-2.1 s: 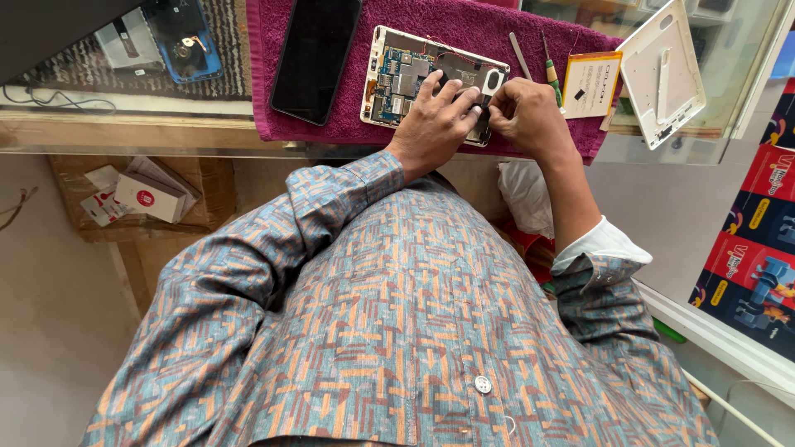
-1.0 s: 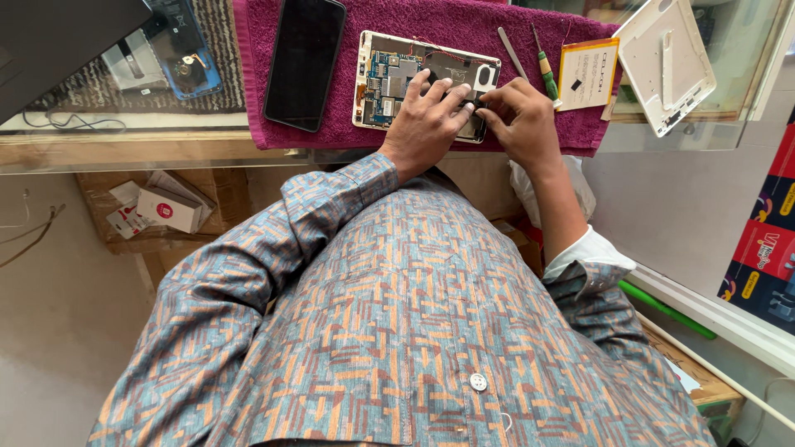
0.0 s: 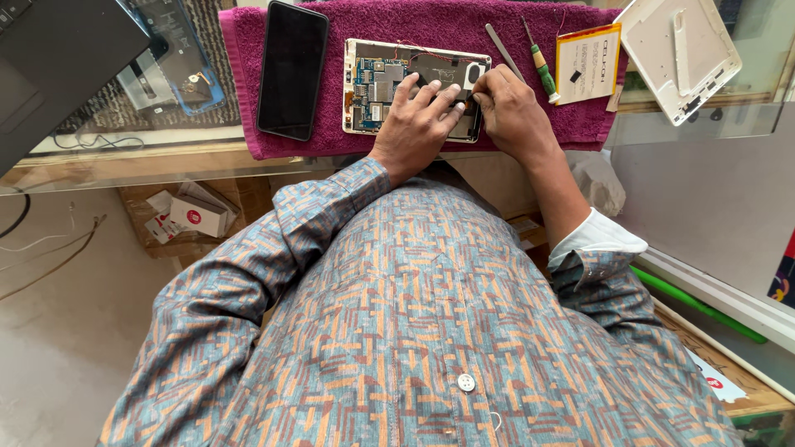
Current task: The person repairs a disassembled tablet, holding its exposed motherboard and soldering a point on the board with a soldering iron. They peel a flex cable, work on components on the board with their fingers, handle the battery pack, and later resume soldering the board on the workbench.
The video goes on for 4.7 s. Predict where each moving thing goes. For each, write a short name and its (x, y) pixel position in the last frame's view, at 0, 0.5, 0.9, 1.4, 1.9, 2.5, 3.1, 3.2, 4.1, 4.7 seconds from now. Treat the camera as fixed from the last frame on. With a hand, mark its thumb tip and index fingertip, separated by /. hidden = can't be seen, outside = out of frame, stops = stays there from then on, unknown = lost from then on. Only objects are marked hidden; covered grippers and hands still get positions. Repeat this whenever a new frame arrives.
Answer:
left hand: (455, 114)/(465, 100) (461, 112)/(471, 100) (462, 111)/(470, 102) (460, 103)/(472, 88) (467, 104)/(468, 95) (467, 106)/(466, 93) (465, 106)/(464, 94) (465, 106)/(464, 94) (465, 107)/(464, 99) (465, 101)/(461, 95)
right hand: (474, 92)/(479, 90) (484, 86)/(487, 86) (485, 90)/(485, 89) (488, 89)/(489, 88) (490, 98)/(494, 99) (480, 100)/(486, 105) (473, 104)/(475, 96) (472, 100)/(479, 99) (476, 100)/(476, 90) (469, 104)/(477, 92)

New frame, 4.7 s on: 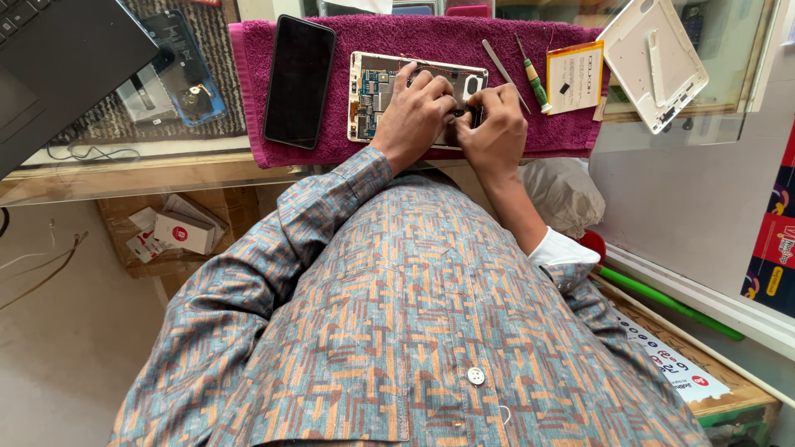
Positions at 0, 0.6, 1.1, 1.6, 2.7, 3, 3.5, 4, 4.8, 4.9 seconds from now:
black flex cable with orange ends: (457, 112) (458, 110) (436, 54) (458, 60) (485, 169) (489, 176) (482, 172) (468, 166) (451, 122) (449, 128)
left hand: (463, 108)/(460, 103) (464, 109)/(463, 100) (448, 56)/(449, 40) (456, 63)/(460, 44) (502, 129)/(504, 110) (506, 140)/(508, 115) (497, 140)/(497, 116) (473, 133)/(478, 108) (422, 103)/(414, 72) (415, 102)/(417, 76)
right hand: (466, 112)/(473, 100) (484, 100)/(480, 93) (490, 95)/(488, 89) (429, 93)/(447, 73) (565, 99)/(533, 126) (538, 104)/(517, 133) (538, 106)/(511, 131) (524, 106)/(493, 133) (495, 153)/(489, 162) (495, 155)/(489, 164)

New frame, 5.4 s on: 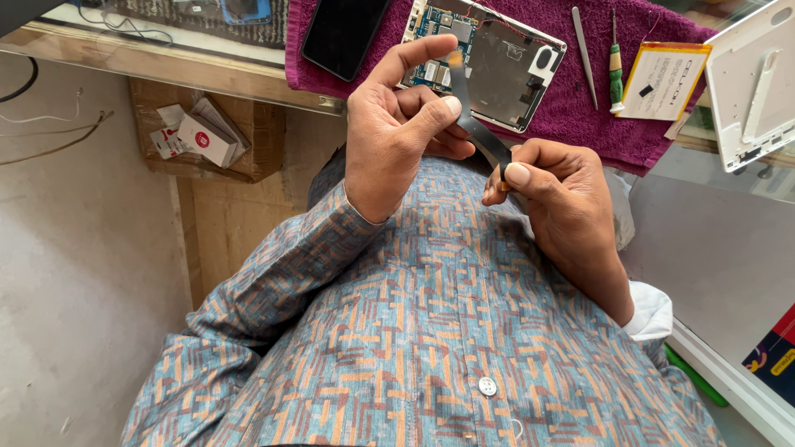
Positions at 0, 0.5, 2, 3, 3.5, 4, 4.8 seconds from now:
black flex cable with orange ends: (467, 122) (469, 118) (475, 102) (485, 90) (477, 94) (471, 122) (487, 154)
left hand: (451, 99)/(446, 41) (456, 95)/(454, 36) (474, 73)/(458, 8) (486, 67)/(480, 51) (470, 100)/(472, 95) (465, 116)/(467, 120) (475, 152)/(477, 144)
right hand: (516, 169)/(510, 181) (506, 165)/(499, 176) (523, 169)/(509, 161) (525, 151)/(514, 138) (504, 89)/(517, 81) (534, 97)/(544, 99) (539, 99)/(550, 101)

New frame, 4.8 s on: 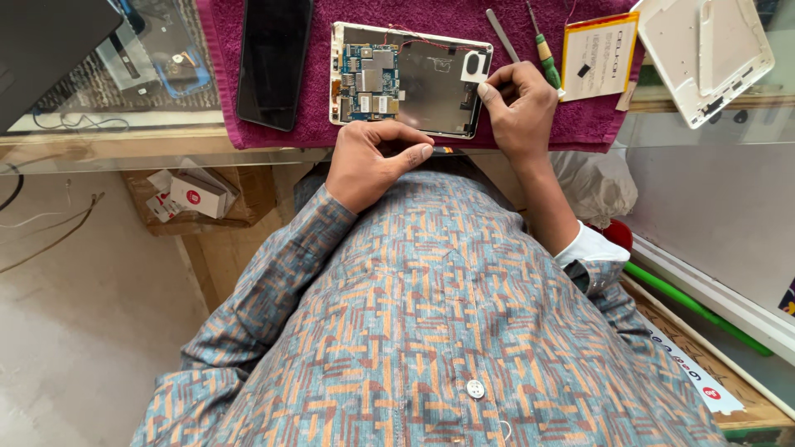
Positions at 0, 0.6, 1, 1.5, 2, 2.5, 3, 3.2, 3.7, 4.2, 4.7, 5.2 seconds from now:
black flex cable with orange ends: (437, 150) (445, 99) stops
left hand: (425, 150)/(427, 142) (441, 108)/(443, 94) (445, 109)/(452, 89) (444, 109)/(448, 96) (449, 106)/(449, 93) (447, 104)/(449, 91) (447, 102)/(449, 90) (449, 101)/(450, 90) (448, 100)/(450, 89) (450, 101)/(453, 89) stops
right hand: (482, 84)/(493, 85) (477, 91)/(485, 93) (475, 93)/(482, 92) (474, 95)/(479, 89) (473, 91)/(475, 87) (474, 94)/(477, 90) (472, 107)/(467, 95) (474, 103)/(469, 90) (473, 104)/(469, 90) (473, 105)/(469, 95) stops

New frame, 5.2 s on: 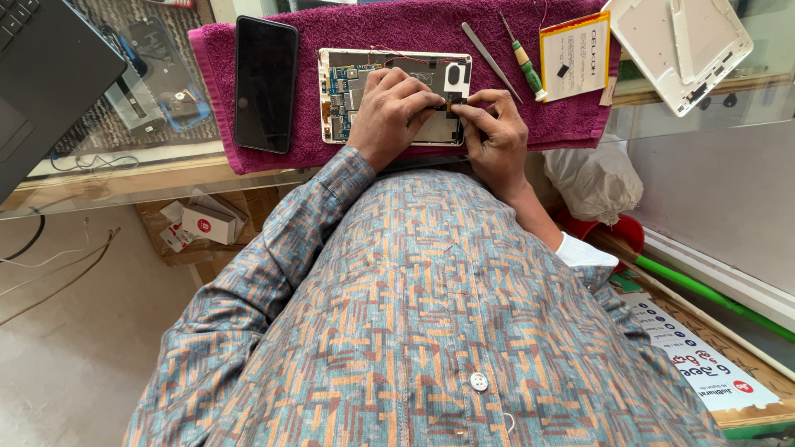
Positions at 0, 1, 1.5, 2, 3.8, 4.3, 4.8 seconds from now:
black flex cable with orange ends: (442, 107) (446, 101) (447, 92) (450, 86) (424, 73) stops
left hand: (445, 106)/(446, 96) (442, 105)/(443, 96) (446, 94)/(450, 82) (451, 87)/(454, 73) (403, 100)/(403, 86) (371, 109)/(369, 98) (357, 114)/(351, 98)
right hand: (460, 113)/(454, 104) (459, 116)/(452, 109) (445, 92)/(452, 69) (447, 89)/(448, 73) unknown

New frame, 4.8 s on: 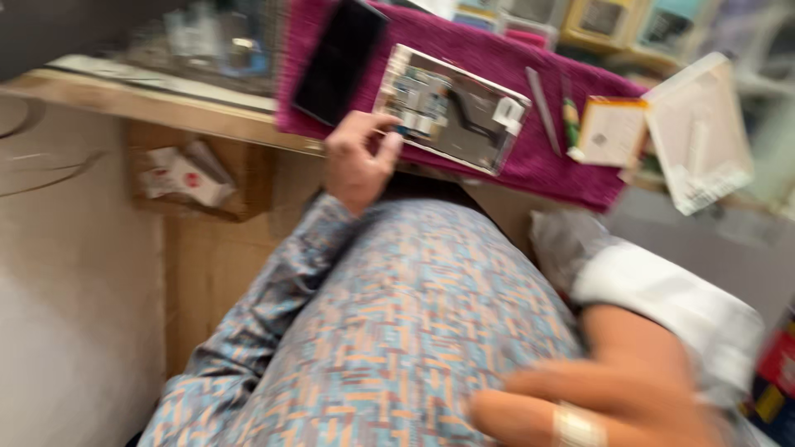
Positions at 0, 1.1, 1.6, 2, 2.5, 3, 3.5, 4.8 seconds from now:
black flex cable with orange ends: (466, 122) (453, 103) (462, 116) (455, 130) (458, 138) (461, 147) stops
blue tablet motherboard: (420, 102) (420, 102) (420, 102) (400, 112) (409, 120) stops
left hand: (392, 133)/(392, 117) (420, 123)/(390, 71) (414, 117)/(390, 67) (406, 108)/(379, 75) (394, 95)/(393, 82) (412, 96)/(410, 88) (416, 111)/(409, 100) (414, 107)/(410, 98)

